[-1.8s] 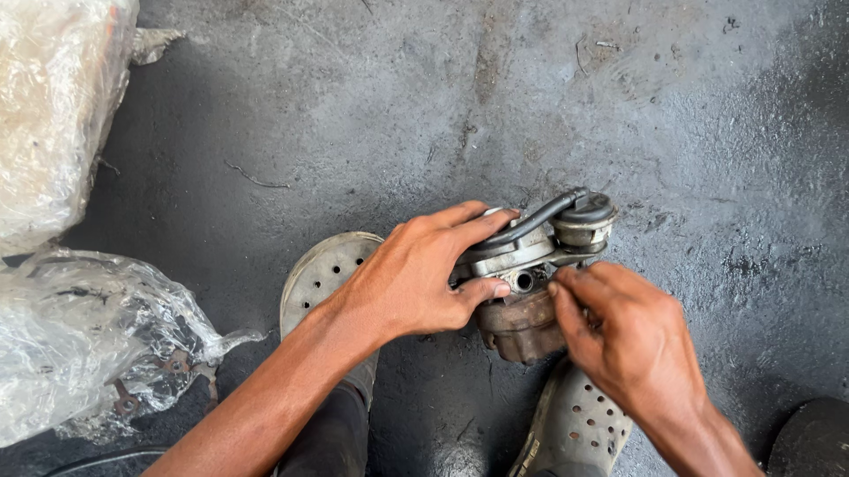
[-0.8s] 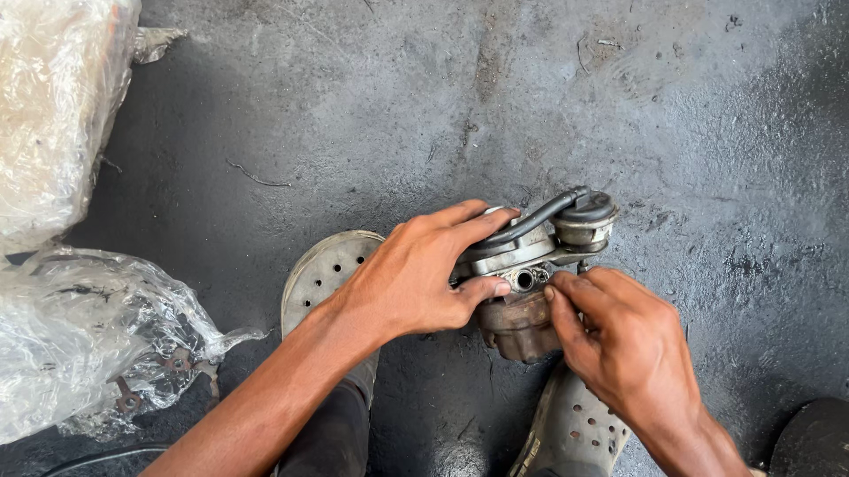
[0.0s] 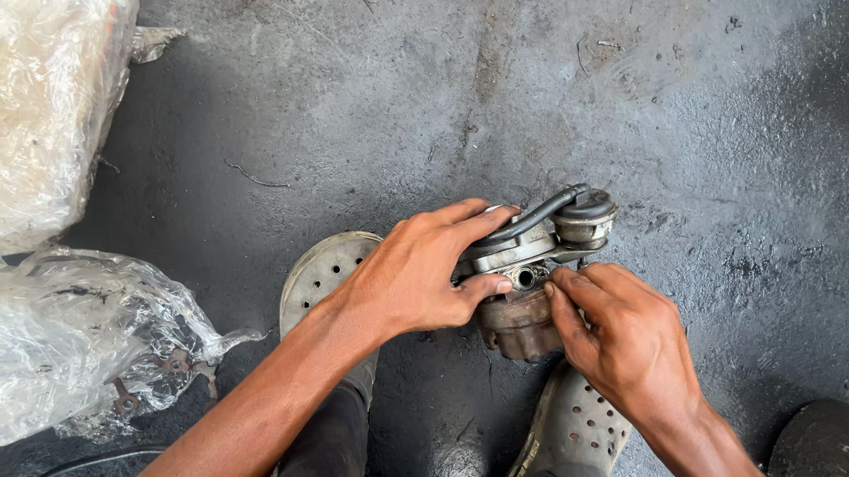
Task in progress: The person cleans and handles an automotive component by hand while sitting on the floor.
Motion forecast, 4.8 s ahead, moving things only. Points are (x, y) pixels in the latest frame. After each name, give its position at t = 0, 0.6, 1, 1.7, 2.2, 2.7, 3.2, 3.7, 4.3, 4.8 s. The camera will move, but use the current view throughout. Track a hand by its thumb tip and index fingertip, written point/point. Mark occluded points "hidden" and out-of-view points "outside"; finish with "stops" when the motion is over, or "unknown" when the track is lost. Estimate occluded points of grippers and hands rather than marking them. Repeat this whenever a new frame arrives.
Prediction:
right hand: (553, 293)/(557, 271) (558, 285)/(567, 268) (559, 279)/(568, 265) (558, 283)/(565, 267) (567, 283)/(569, 270) (570, 272)/(566, 260) (567, 281)/(559, 272) (573, 285)/(571, 274) (562, 280)/(560, 272) (563, 277)/(556, 266)

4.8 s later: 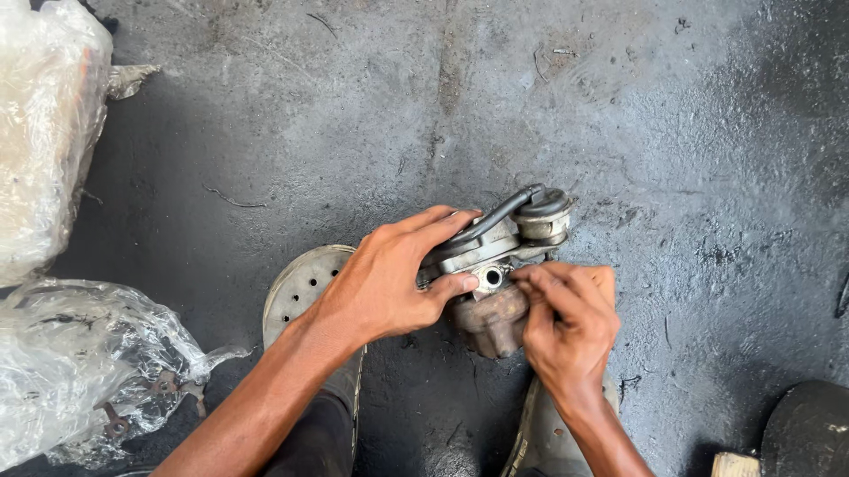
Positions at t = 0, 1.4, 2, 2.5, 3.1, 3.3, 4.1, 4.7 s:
right hand: (529, 276)/(520, 266) (535, 285)/(517, 272) (545, 288)/(518, 270) (549, 285)/(525, 263) (542, 283)/(530, 267) (543, 279)/(535, 265) (538, 293)/(521, 268) (539, 287)/(525, 263)

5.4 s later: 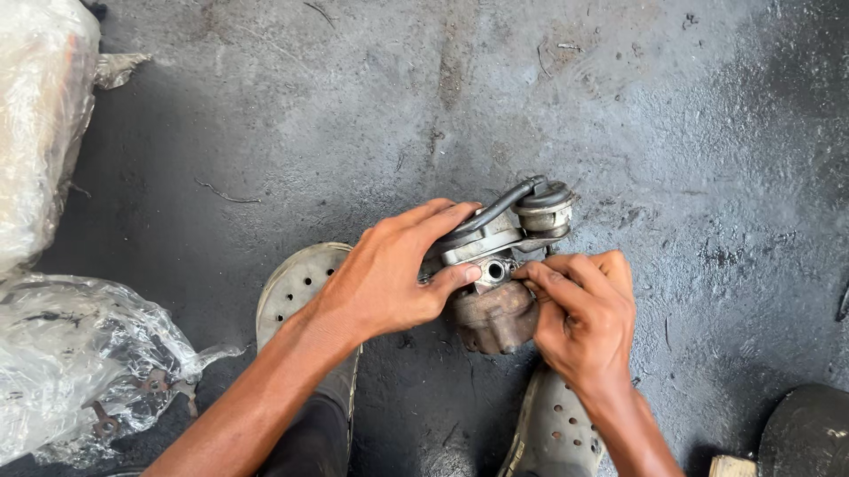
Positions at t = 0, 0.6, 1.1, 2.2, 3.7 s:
small thin metal scraper: (513, 274) (508, 274) (513, 273) (506, 274) (567, 279)
left hand: (470, 273)/(470, 203) (470, 276)/(470, 204) (469, 279)/(465, 208) (466, 285)/(461, 209) (459, 294)/(462, 213)
right hand: (541, 281)/(519, 266) (541, 293)/(521, 269) (533, 291)/(525, 270) (529, 292)/(517, 268) (577, 285)/(574, 265)

